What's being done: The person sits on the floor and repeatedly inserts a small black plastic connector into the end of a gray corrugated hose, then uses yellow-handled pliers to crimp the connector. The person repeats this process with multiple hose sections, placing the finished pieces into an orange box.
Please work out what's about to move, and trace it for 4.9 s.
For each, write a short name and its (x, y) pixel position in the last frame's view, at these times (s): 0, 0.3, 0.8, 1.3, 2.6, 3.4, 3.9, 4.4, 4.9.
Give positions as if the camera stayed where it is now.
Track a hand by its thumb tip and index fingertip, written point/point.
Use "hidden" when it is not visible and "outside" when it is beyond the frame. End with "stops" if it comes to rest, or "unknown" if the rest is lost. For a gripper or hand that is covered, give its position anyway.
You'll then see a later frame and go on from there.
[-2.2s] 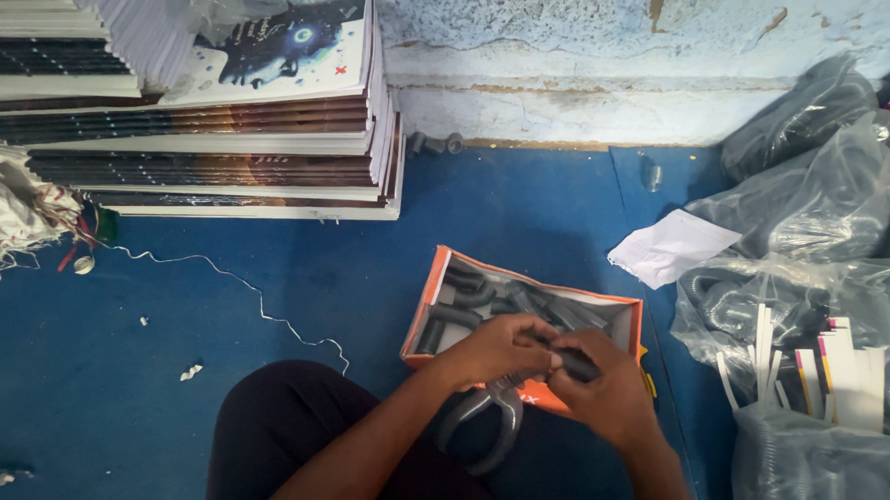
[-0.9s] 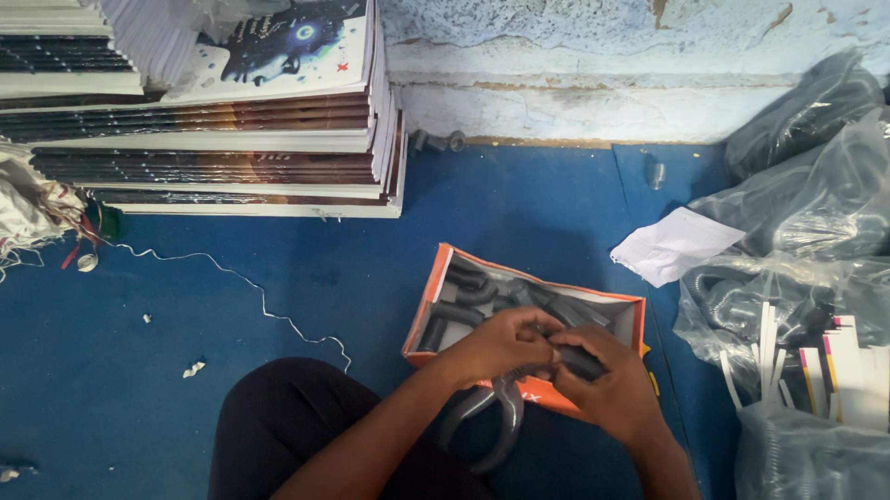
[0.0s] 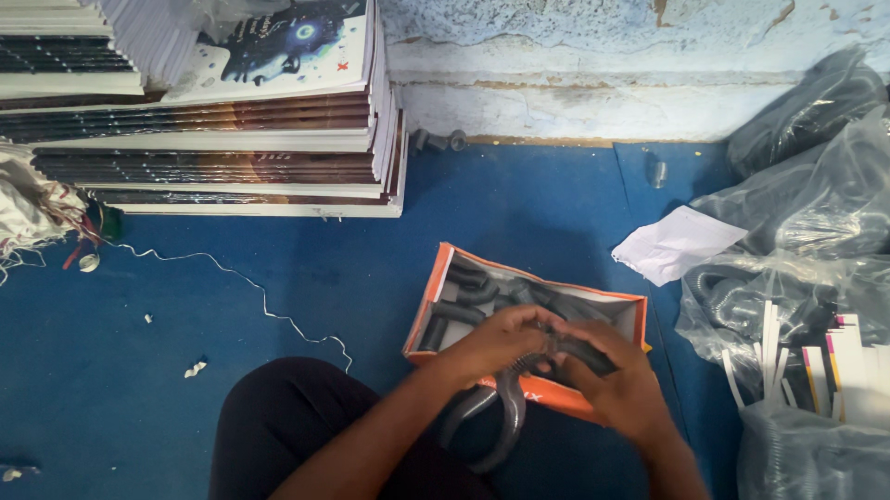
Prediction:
black plastic connector: (584, 356) (580, 361) (593, 356) (594, 350) (562, 320) (560, 316) (554, 309) stops
yellow-handled pliers: (652, 376) (652, 376) hidden hidden hidden (664, 357) (643, 325) (589, 342) (582, 343)
left hand: (552, 338)/(565, 329) (552, 350)/(564, 333) (562, 348)/(569, 334) (558, 346)/(567, 343) (541, 320)/(546, 320) (539, 316)/(543, 313) stops
right hand: (563, 362)/(561, 326) (551, 370)/(556, 337) (568, 360)/(570, 329) (571, 353)/(575, 322) (647, 377)/(649, 374) (650, 361)/(671, 375) (630, 340)/(637, 343) (592, 369)/(602, 341) (587, 370)/(595, 345)

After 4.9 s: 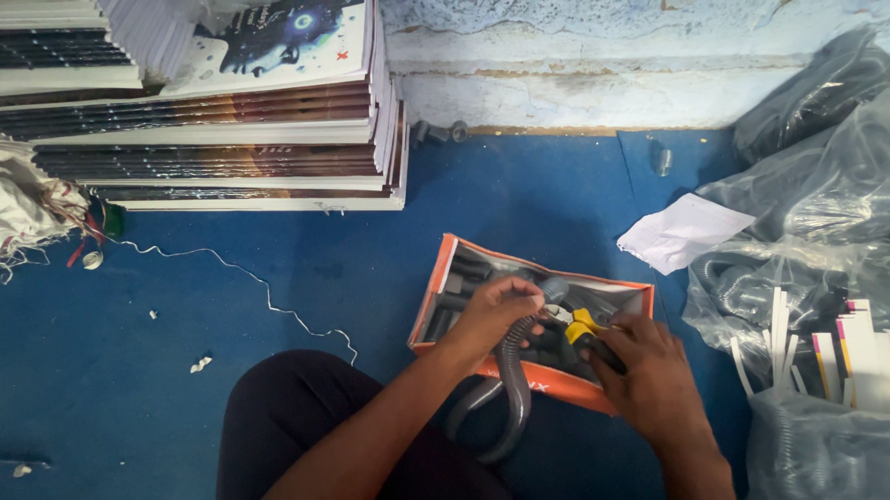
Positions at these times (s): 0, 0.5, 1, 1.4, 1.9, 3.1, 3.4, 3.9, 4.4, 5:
gray corrugated hose: (516, 389) (516, 388) (515, 392) (513, 391) (511, 393) (526, 392) (526, 391) (531, 392) (499, 397) (497, 399)
black plastic connector: (556, 292) (555, 300) (554, 310) (548, 308) (552, 311) hidden hidden hidden (572, 333) (577, 332)
yellow-handled pliers: (585, 332) (579, 341) (572, 342) (573, 340) (663, 305) (664, 360) stops
left hand: (538, 300)/(543, 297) (538, 306)/(539, 303) (534, 306)/(532, 291) (529, 306)/(535, 305) (532, 299)/(537, 308) (518, 256)/(554, 275) (527, 271)/(549, 264) (557, 356)/(549, 279) (539, 322)/(545, 316) (559, 323)/(558, 318)
right hand: (590, 359)/(598, 334) (577, 365)/(601, 325) (570, 359)/(586, 343) (576, 360)/(587, 344) (641, 323)/(658, 326) (579, 356)/(568, 330) (539, 382)/(537, 365) (566, 333)/(571, 340) (572, 322)/(590, 304) (581, 329)/(583, 311)

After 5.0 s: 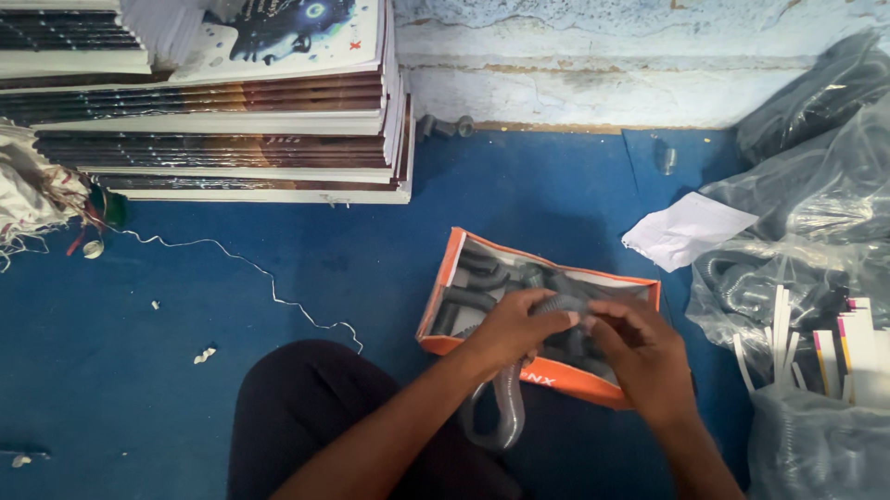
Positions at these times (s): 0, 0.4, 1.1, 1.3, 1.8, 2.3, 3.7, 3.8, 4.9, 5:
left hand: (573, 319)/(570, 314) (577, 305)/(568, 327) (577, 312)/(581, 310) (577, 323)/(579, 308) (574, 318)/(582, 310) (569, 321)/(566, 320) (566, 322)/(560, 335) (566, 327)/(559, 338) (568, 319)/(568, 330) (568, 321)/(566, 332)
right hand: (593, 325)/(595, 307) (596, 321)/(598, 310) (615, 318)/(606, 314) (606, 326)/(596, 320) (618, 318)/(605, 318) (580, 334)/(574, 324) (575, 344)/(592, 297) (569, 349)/(577, 300) (586, 345)/(582, 307) (581, 348)/(578, 308)

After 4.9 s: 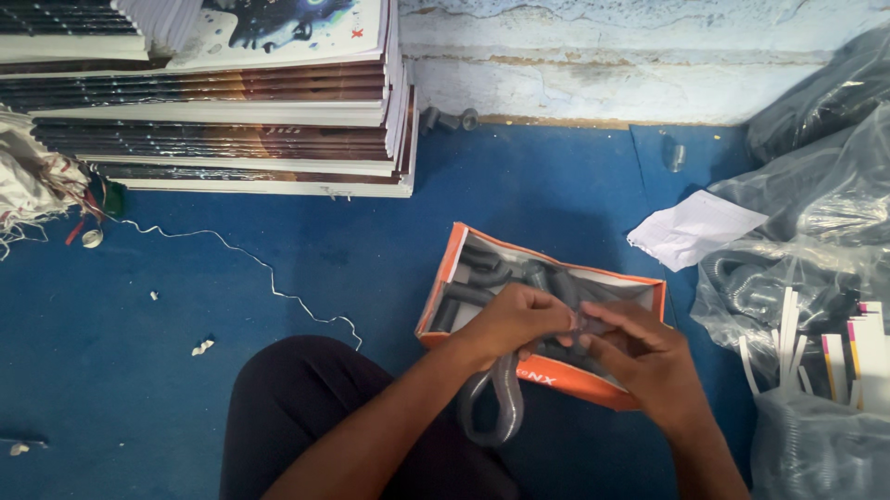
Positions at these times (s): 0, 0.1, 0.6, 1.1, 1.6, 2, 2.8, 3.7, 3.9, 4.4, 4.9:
left hand: (571, 319)/(570, 330) (571, 321)/(568, 331) (580, 329)/(578, 336) (574, 324)/(577, 329) (568, 335)/(568, 336) (580, 334)/(577, 334) (569, 336)/(568, 335) (571, 332)/(577, 326) (574, 330)/(575, 333) (575, 334)/(570, 335) (581, 331)/(583, 329)
right hand: (589, 345)/(585, 306) (583, 349)/(581, 308) (582, 345)/(588, 317) (598, 343)/(599, 314) (574, 354)/(572, 316) (584, 344)/(589, 317) (576, 355)/(575, 320) (599, 343)/(600, 315) (593, 347)/(591, 314) (579, 346)/(582, 312) (594, 339)/(602, 314)

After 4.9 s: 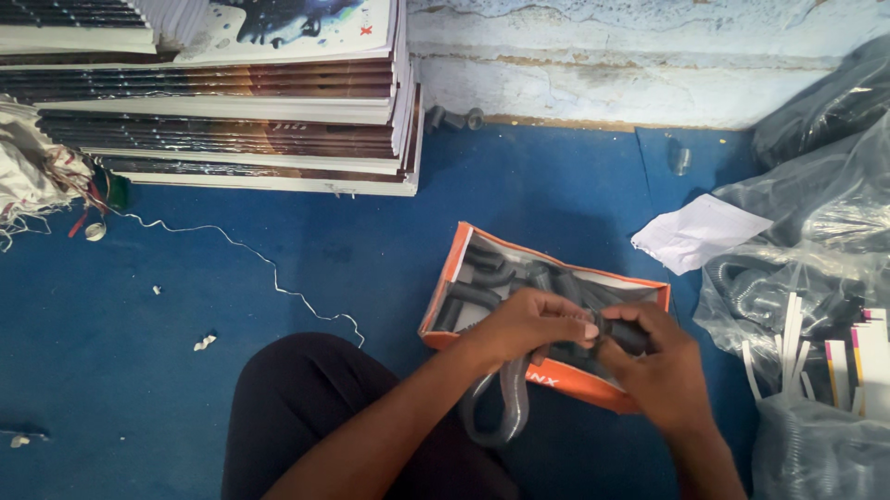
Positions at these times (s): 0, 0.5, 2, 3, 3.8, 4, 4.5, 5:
right hand: (599, 339)/(608, 315) (598, 349)/(595, 315) (595, 350)/(594, 315) (597, 349)/(606, 320) (584, 354)/(589, 310) (580, 351)/(587, 309) (605, 343)/(615, 314) (587, 356)/(590, 312)

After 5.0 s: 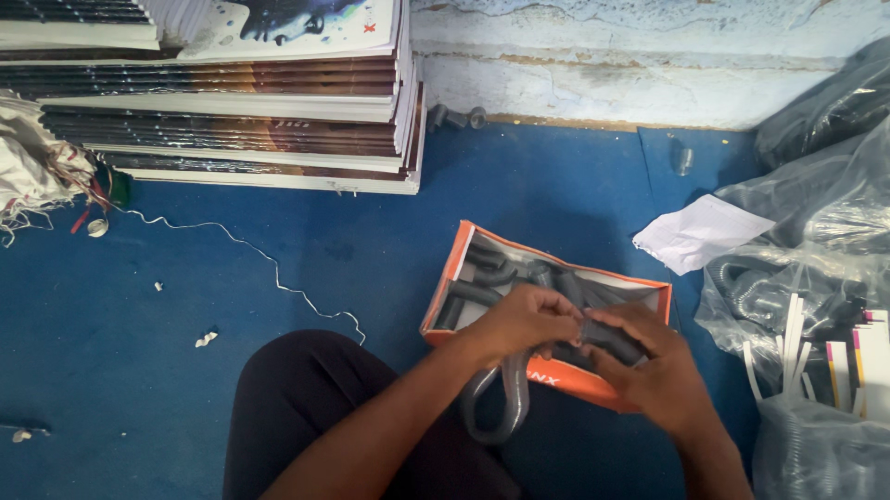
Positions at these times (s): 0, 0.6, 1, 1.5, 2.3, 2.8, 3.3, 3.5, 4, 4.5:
right hand: (587, 355)/(591, 311) (589, 350)/(592, 315) (603, 347)/(609, 313) (586, 354)/(588, 313) (590, 354)/(597, 320) (586, 357)/(588, 320) (573, 354)/(581, 316) (580, 355)/(586, 320) (603, 348)/(604, 317) (585, 364)/(584, 323)

